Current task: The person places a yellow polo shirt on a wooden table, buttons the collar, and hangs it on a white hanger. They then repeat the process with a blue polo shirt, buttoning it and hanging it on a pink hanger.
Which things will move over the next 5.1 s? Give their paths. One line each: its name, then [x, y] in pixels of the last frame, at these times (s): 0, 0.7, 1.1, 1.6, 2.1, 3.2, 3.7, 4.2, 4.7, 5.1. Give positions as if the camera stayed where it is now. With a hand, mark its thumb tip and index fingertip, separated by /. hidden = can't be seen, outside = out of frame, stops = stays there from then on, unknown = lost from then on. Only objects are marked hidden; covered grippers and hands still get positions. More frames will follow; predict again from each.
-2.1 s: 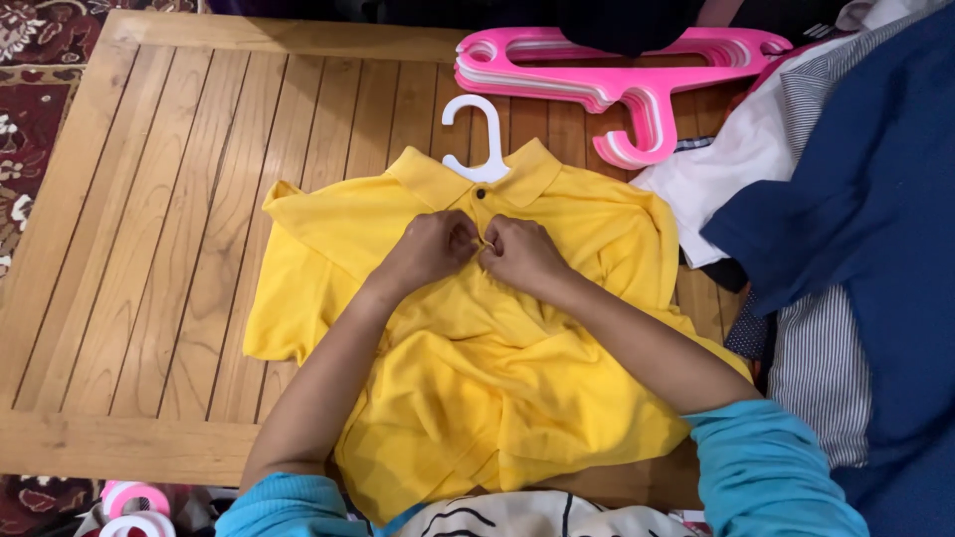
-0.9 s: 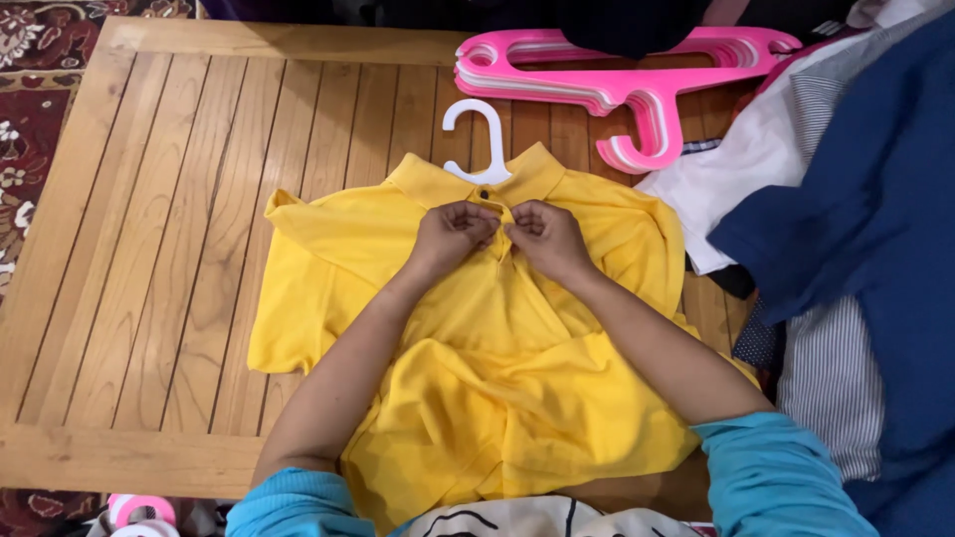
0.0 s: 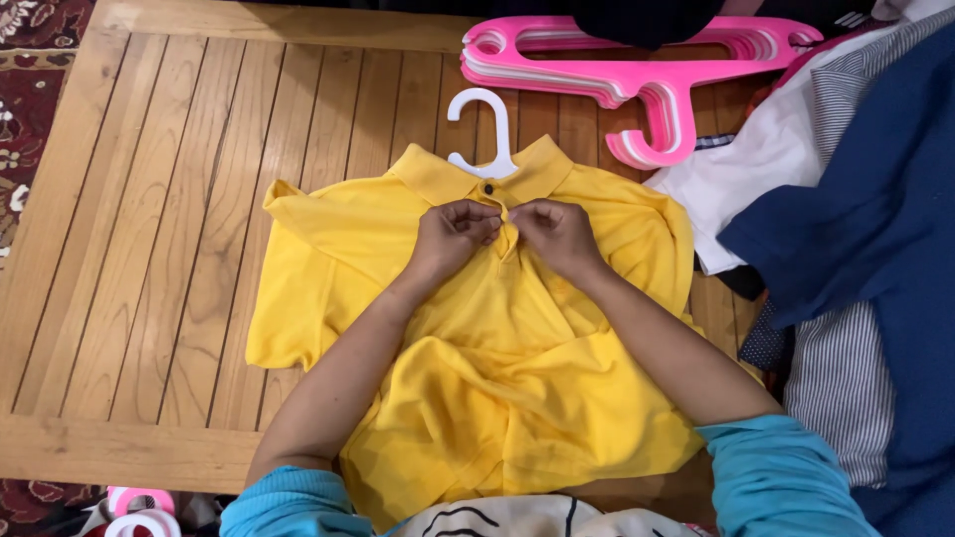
yellow polo shirt: [486, 321] [487, 320] [485, 320] [487, 322] [487, 331] [454, 317] [402, 293] [413, 291] [416, 299] [418, 299]
white plastic hanger: [497, 152] [497, 152] [497, 152] [497, 152] [504, 167] [459, 127] [372, 105] [388, 120] stops
left hand: [495, 225]/[498, 214] [497, 219]/[497, 213] [495, 218]/[491, 210] [499, 229]/[494, 214] [508, 286]/[496, 226] [476, 277]/[459, 223] [402, 230]/[375, 190] [512, 223]/[503, 172] [513, 251]/[510, 188] [521, 218]/[515, 181]
right hand: [513, 214]/[510, 213] [502, 230]/[508, 217] [506, 227]/[506, 217] [512, 222]/[510, 220] [543, 215]/[551, 208] [439, 180]/[434, 163] [576, 212]/[594, 175] [647, 158]/[640, 168] [621, 223]/[620, 208] [715, 200]/[724, 191]

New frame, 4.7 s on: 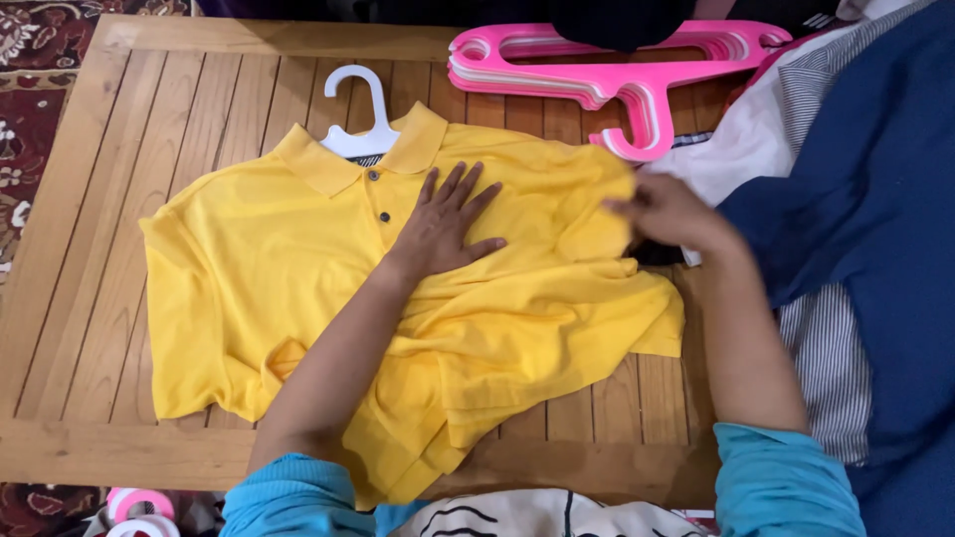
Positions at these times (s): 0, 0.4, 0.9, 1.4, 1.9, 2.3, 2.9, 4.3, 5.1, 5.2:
left hand: [503, 246]/[499, 186] [510, 213]/[503, 180] [568, 210]/[555, 143] [511, 102]/[532, 114] [539, 166]/[517, 133] [559, 90]/[553, 93] [318, 214]/[298, 178] [233, 276]/[220, 241] [180, 245]/[139, 225] [212, 225]/[197, 192]
right hand: [605, 215]/[605, 201] [694, 191]/[702, 182] [701, 189]/[721, 165] [514, 214]/[513, 152] [505, 235]/[511, 216] [553, 238]/[578, 221] [528, 239]/[541, 202] [230, 287]/[233, 260] [253, 238]/[266, 221] [262, 234]/[278, 204]

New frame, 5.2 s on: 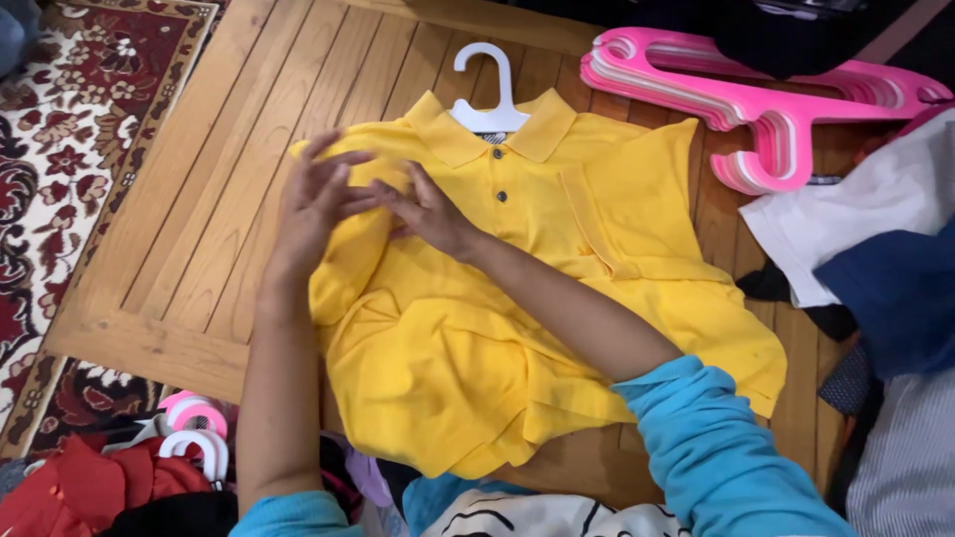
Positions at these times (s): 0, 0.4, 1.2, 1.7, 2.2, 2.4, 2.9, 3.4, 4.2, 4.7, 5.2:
yellow polo shirt: [504, 280] [504, 282] [507, 286] [423, 228] [417, 221] [412, 220] [337, 176] [328, 147] [315, 186] [325, 133] [300, 138]
white plastic hanger: [501, 104] [501, 104] [501, 104] [410, 60] [396, 44] [394, 43] [386, 10] outside [334, 20] outside outside
left hand: [342, 168]/[335, 133] [410, 217]/[392, 175] [422, 236]/[400, 203] [318, 160]/[288, 135] [379, 225]/[349, 192] [378, 243]/[355, 207] [275, 123]/[271, 100] [238, 96]/[238, 88] [213, 169]/[216, 154] [229, 112]/[215, 89] [310, 260]/[282, 199]
right hand: [379, 187]/[392, 163] [486, 202]/[487, 165] [596, 256]/[599, 215] [486, 185]/[489, 145] [492, 180]/[505, 144] [462, 198]/[472, 144] [395, 165]/[409, 115] [366, 127]/[379, 83] [400, 99]/[397, 76] [413, 44]/[426, 26] [395, 270]/[394, 241]

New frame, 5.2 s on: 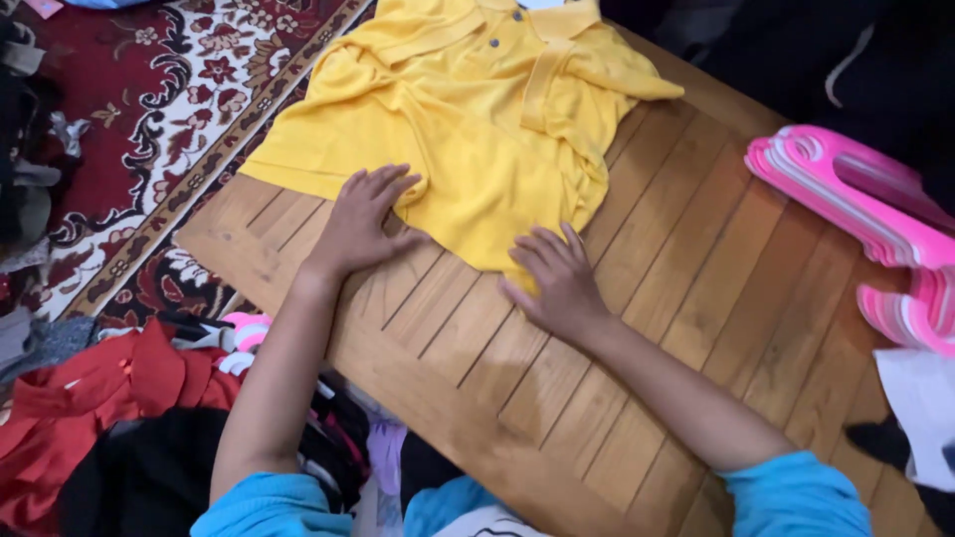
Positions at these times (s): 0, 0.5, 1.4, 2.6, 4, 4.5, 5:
yellow polo shirt: [463, 131] [447, 141] [409, 194] [400, 185] [379, 148] stops
stack of pink and white hangers: [888, 227] [888, 227] [888, 227] [888, 227] [888, 227] [888, 227] [922, 262]
left hand: [423, 244]/[420, 179] [330, 174]/[312, 140] [482, 164]/[474, 135] [533, 130]/[530, 99] [606, 241]/[607, 207] [827, 355]/[846, 321] outside
right hand: [501, 284]/[511, 256] [465, 294]/[458, 280] [541, 161]/[551, 148] [584, 82]/[599, 76] [631, 231]/[645, 210] [892, 353]/[926, 328] outside

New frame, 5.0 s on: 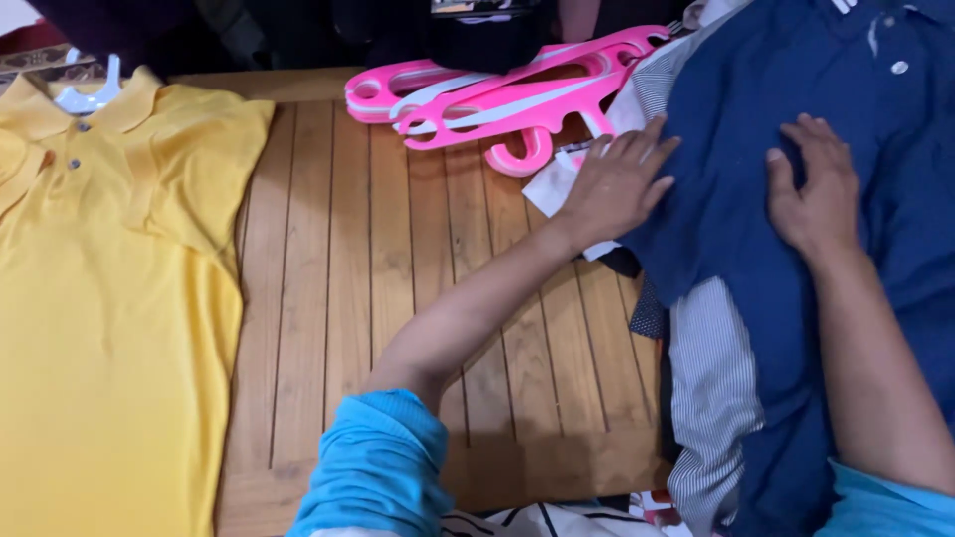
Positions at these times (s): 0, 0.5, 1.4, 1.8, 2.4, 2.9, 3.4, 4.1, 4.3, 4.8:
navy blue polo shirt: [828, 261] [828, 261] [828, 261] [828, 261] [828, 261] [828, 261] [828, 261] [828, 261] [828, 261] [853, 228]
left hand: [672, 180]/[676, 137] [520, 139]/[513, 105] [419, 118]/[421, 88] [431, 116]/[424, 97] [350, 75]/[345, 79] [371, 54]/[365, 61] [353, 68]/[345, 60] [749, 177]/[764, 132] [795, 138]/[800, 81] [771, 18]/[747, 5]
right hand: [777, 155]/[782, 126] [608, 191]/[607, 158] [514, 179]/[511, 151] [525, 183]/[529, 159] [517, 189]/[519, 156] [518, 184]/[524, 154] [503, 178]/[517, 140] [790, 116]/[807, 91] [862, 122]/[919, 83] [906, 96]/[930, 89]

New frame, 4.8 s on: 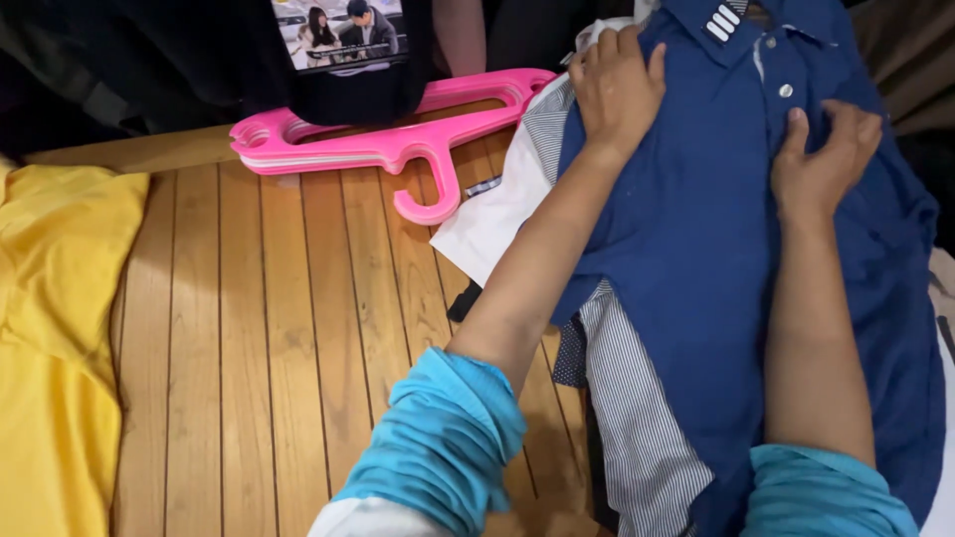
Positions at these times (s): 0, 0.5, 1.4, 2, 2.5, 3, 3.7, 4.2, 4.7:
navy blue polo shirt: [754, 268] [744, 291] [702, 350] [622, 395] [414, 438] [363, 411] [381, 396] [318, 392] [329, 382]
left hand: [660, 47]/[636, 33] [742, 103]/[742, 77] [558, 264]/[562, 261] [433, 355]/[446, 301] [138, 350]/[188, 328] [103, 325]/[69, 295] [212, 434]/[194, 453] [127, 350]/[80, 335] [251, 401]/[237, 367]
right hand: [800, 114]/[821, 106] [825, 105]/[888, 62] [741, 200]/[748, 120] [679, 207]/[683, 142] [526, 242]/[528, 225] [487, 248]/[481, 222] [468, 310]/[464, 286] [507, 260]/[520, 230] [439, 350]/[444, 345]

